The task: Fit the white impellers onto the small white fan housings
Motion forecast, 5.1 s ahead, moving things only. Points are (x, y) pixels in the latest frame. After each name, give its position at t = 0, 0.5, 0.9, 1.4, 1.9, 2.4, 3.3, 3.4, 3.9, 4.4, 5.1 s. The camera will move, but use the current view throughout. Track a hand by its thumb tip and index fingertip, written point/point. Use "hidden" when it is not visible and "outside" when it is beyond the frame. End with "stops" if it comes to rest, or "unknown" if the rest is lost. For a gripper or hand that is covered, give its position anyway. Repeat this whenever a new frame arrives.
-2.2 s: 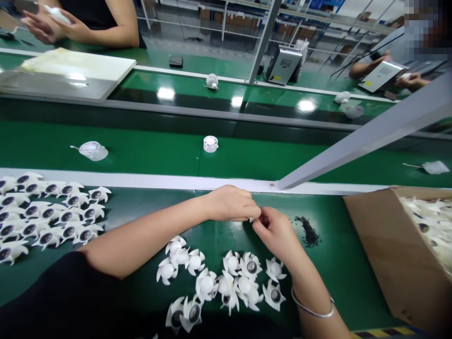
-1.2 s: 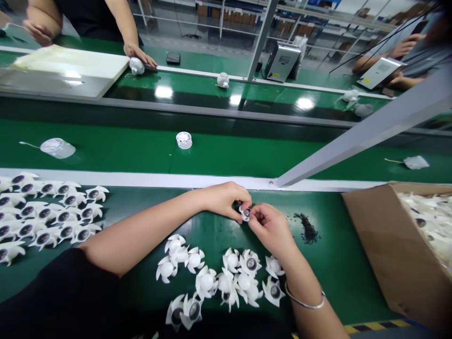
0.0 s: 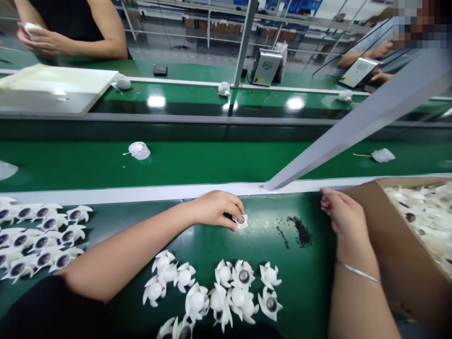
white fan housing with wire: (383, 155) (383, 155) (383, 155) (383, 155) (383, 155) (383, 155) (383, 155) (383, 155) hidden hidden (232, 217)
left hand: (238, 233)/(244, 227) (240, 232)/(244, 222) (240, 231)/(244, 222) (240, 231)/(244, 222) (240, 231)/(244, 222) (241, 231)/(245, 221) (240, 231)/(244, 221) (240, 231)/(244, 221) (240, 233)/(243, 223) (238, 236)/(242, 223) (241, 216)/(241, 206)
right hand: (321, 190)/(320, 193) (314, 190)/(311, 192) (312, 191)/(310, 193) (313, 191)/(309, 193) (312, 190)/(309, 191) (331, 191)/(326, 186) (322, 194)/(317, 190) (322, 194)/(317, 190) (318, 181)/(331, 172) unknown

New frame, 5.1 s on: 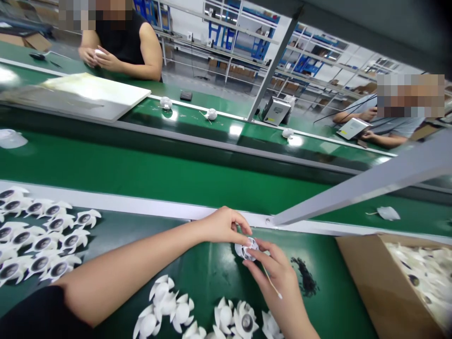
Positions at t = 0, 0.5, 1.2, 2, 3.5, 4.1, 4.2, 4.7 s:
white impeller: hidden hidden (250, 294) (249, 255) stops
white fan housing with wire: (247, 249) (250, 264) (174, 171) stops
white fan housing with wire: (388, 214) (388, 214) (388, 214) (388, 214) (388, 214) (335, 222) (344, 240) (271, 267)
left hand: (252, 247)/(251, 237) (251, 240)/(252, 226) (243, 307)/(266, 300) (246, 265)/(256, 251) (246, 264)/(256, 251) (246, 267)/(257, 251) (247, 268)/(261, 245) (255, 251)/(258, 235)
right hand: (251, 260)/(246, 251) (246, 260)/(247, 256) (299, 279)/(294, 277) (259, 258)/(255, 261) (321, 234)/(321, 229) (315, 215)/(324, 212) (313, 230)/(325, 231) (261, 262)/(251, 256)

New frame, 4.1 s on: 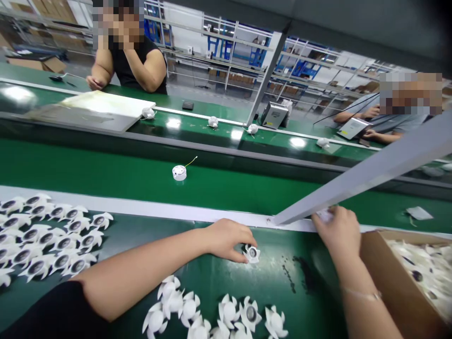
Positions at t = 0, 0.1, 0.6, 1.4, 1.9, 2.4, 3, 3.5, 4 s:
white impeller: (250, 314) (250, 314) (250, 314) (251, 309) (252, 280) (248, 258) (249, 258) (253, 253) (253, 251)
white fan housing with wire: (325, 216) (326, 228) (262, 252) (217, 196) stops
white fan housing with wire: (420, 214) (420, 214) (420, 214) (420, 214) (420, 214) (420, 214) (420, 214) (420, 214) (343, 202)
left hand: (247, 264)/(258, 249) (248, 265)/(261, 243) (255, 248)/(258, 234) (252, 319)/(265, 315) (249, 287)/(261, 283) (248, 267)/(268, 241) (248, 267)/(265, 244) (251, 259)/(254, 259) (250, 257)/(252, 256)
right hand: (315, 214)/(324, 211) (312, 228)/(324, 228) (261, 259)/(252, 254) (303, 262)/(300, 257) (291, 258)/(287, 260) (257, 262)/(255, 267) (264, 273)/(255, 261) (320, 223)/(317, 222) (324, 192)/(329, 190)

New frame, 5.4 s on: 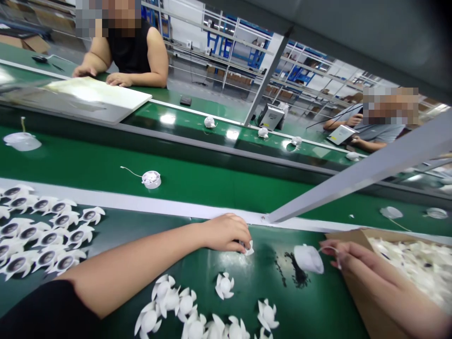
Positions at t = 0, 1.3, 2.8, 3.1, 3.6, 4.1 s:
white impeller: (225, 285) (225, 285) (232, 281) (246, 256) stops
white fan housing with wire: (309, 258) (257, 244) (257, 200) stops
left hand: (247, 255)/(249, 251) (251, 244)/(256, 228) (232, 290)/(240, 286) (245, 265)/(242, 265) (240, 264)/(246, 253) (245, 266)/(246, 255)
right hand: (332, 256)/(321, 251) (258, 258)/(255, 252) (288, 265)/(283, 262) (282, 259)/(278, 257) (255, 259)/(253, 262) (250, 263)/(247, 262)

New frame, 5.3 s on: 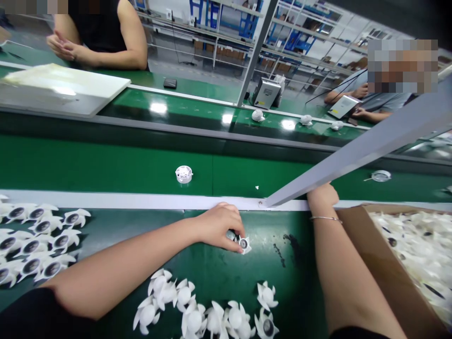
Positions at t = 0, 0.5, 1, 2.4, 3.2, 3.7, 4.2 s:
white impeller: (236, 317) (236, 317) (236, 317) (236, 317) (236, 317) (236, 317) (240, 286)
white fan housing with wire: hidden hidden (325, 231) (241, 242) (243, 246) (242, 213) (242, 213)
left hand: (244, 255)/(244, 239) (241, 255)/(244, 240) (242, 254)/(244, 239) (249, 233)/(249, 228) (245, 244)/(249, 232) (266, 310)/(252, 281) (233, 298)/(247, 284)

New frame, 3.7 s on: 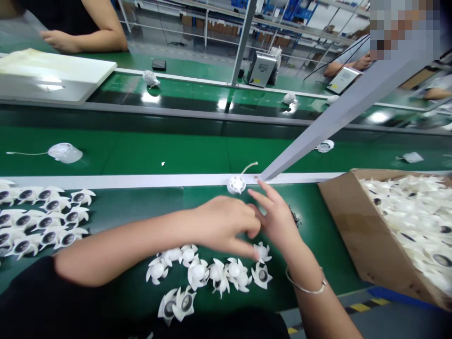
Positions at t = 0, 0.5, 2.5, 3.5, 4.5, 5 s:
white impeller: (236, 270) (237, 245) (238, 202) (239, 202) (236, 204) hidden
white fan housing with wire: (325, 146) (325, 146) (282, 144) (272, 196) (241, 203) (240, 202)
left hand: (258, 257)/(246, 237) (231, 255)/(243, 243) (236, 212)/(242, 197) (242, 208)/(244, 205) (241, 197)/(238, 198) (238, 209)/(221, 206)
right hand: (256, 206)/(252, 198) (280, 219)/(276, 219) (284, 153)/(282, 150) (267, 207)/(274, 200) (241, 210)/(238, 204) (242, 207)/(239, 200)

